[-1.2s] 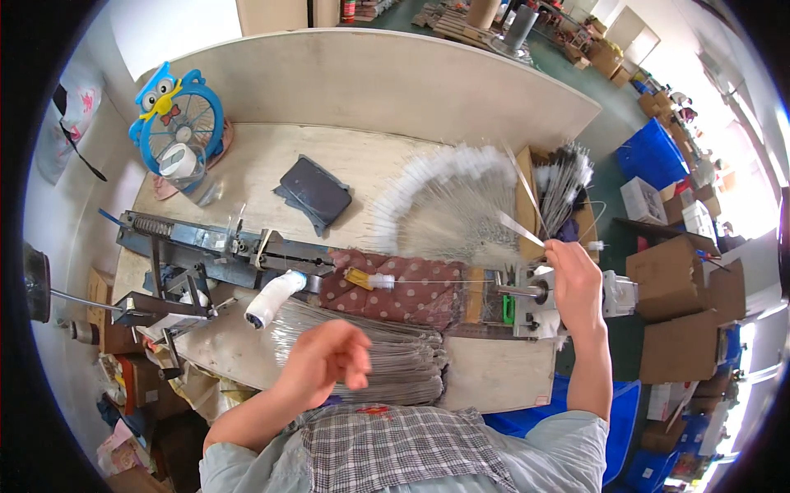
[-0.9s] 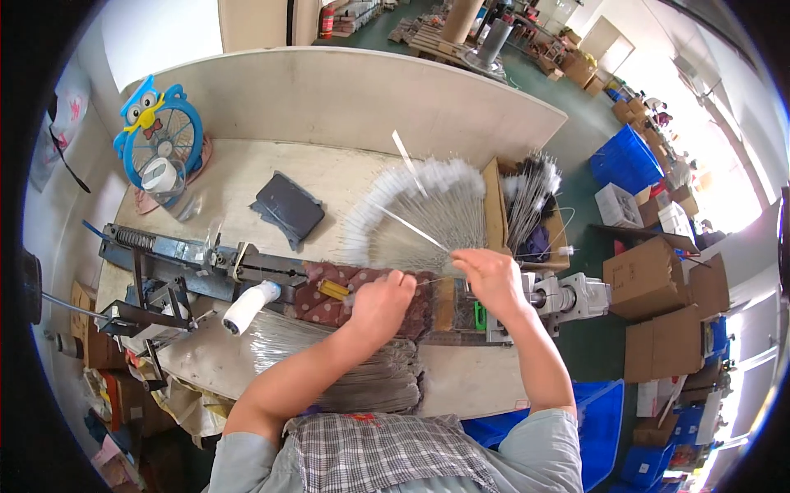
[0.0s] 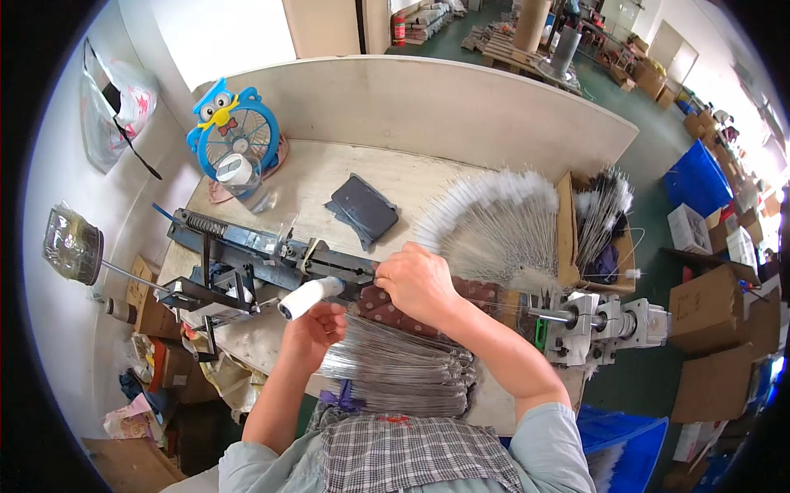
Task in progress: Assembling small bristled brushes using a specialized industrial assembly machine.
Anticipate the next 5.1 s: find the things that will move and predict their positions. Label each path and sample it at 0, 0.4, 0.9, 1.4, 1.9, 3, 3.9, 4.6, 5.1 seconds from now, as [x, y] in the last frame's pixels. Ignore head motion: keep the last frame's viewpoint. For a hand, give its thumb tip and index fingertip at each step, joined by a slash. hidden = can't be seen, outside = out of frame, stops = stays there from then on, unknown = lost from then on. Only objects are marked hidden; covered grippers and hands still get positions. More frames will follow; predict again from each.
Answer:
white clamp lever handle: [310, 297] [382, 315] [366, 310] [368, 315] [368, 315] [368, 315] hidden hidden hidden
small yellow tool: [393, 288] [392, 287] [393, 291] [408, 316] [445, 291] [456, 295] [413, 288] hidden hidden
folded metal wire stem: [469, 298] [461, 296] [451, 292] stops
tuft of white bristles: hidden hidden hidden [267, 305] hidden [439, 288] [397, 280] [388, 277] [394, 280]
left hand: [309, 291]/[338, 312] [388, 314]/[374, 323] [381, 319]/[368, 314] [258, 306]/[267, 312] [286, 307]/[302, 313] [437, 297]/[445, 298] [387, 285]/[407, 297] [389, 286]/[394, 284] [386, 285]/[391, 282]
right hand: [383, 282]/[387, 282] [390, 283]/[393, 279] [398, 298]/[399, 285] [411, 319]/[413, 311] [455, 298]/[453, 285] [467, 300]/[466, 288] [412, 282]/[415, 276] [409, 293]/[405, 277] [407, 293]/[402, 277]

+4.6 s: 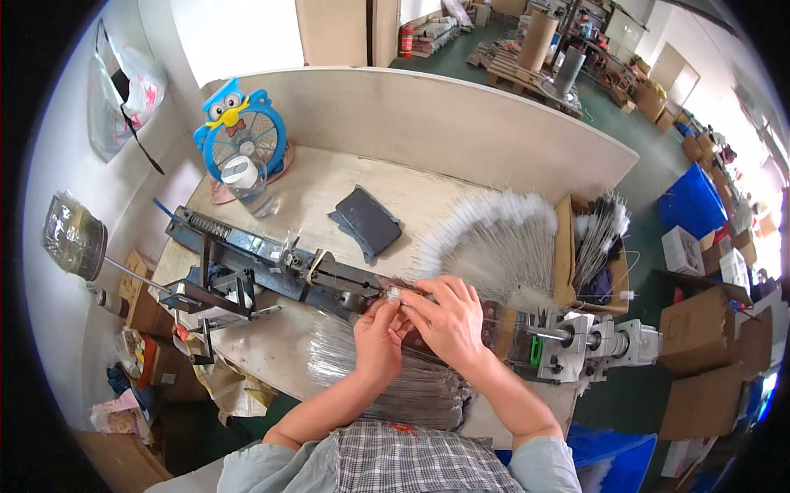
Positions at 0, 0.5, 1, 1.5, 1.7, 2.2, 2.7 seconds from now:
left hand: [393, 302]/[398, 300] [390, 301]/[395, 298] [397, 303]/[402, 301] [396, 303]/[395, 303] [398, 303]/[398, 301] [361, 297]/[392, 306] [355, 320]/[366, 311]
right hand: [413, 310]/[411, 295] [412, 310]/[408, 294] [418, 311]/[418, 293] [417, 310]/[418, 293] [415, 312]/[415, 296] [435, 323]/[438, 313] [446, 353]/[449, 343]

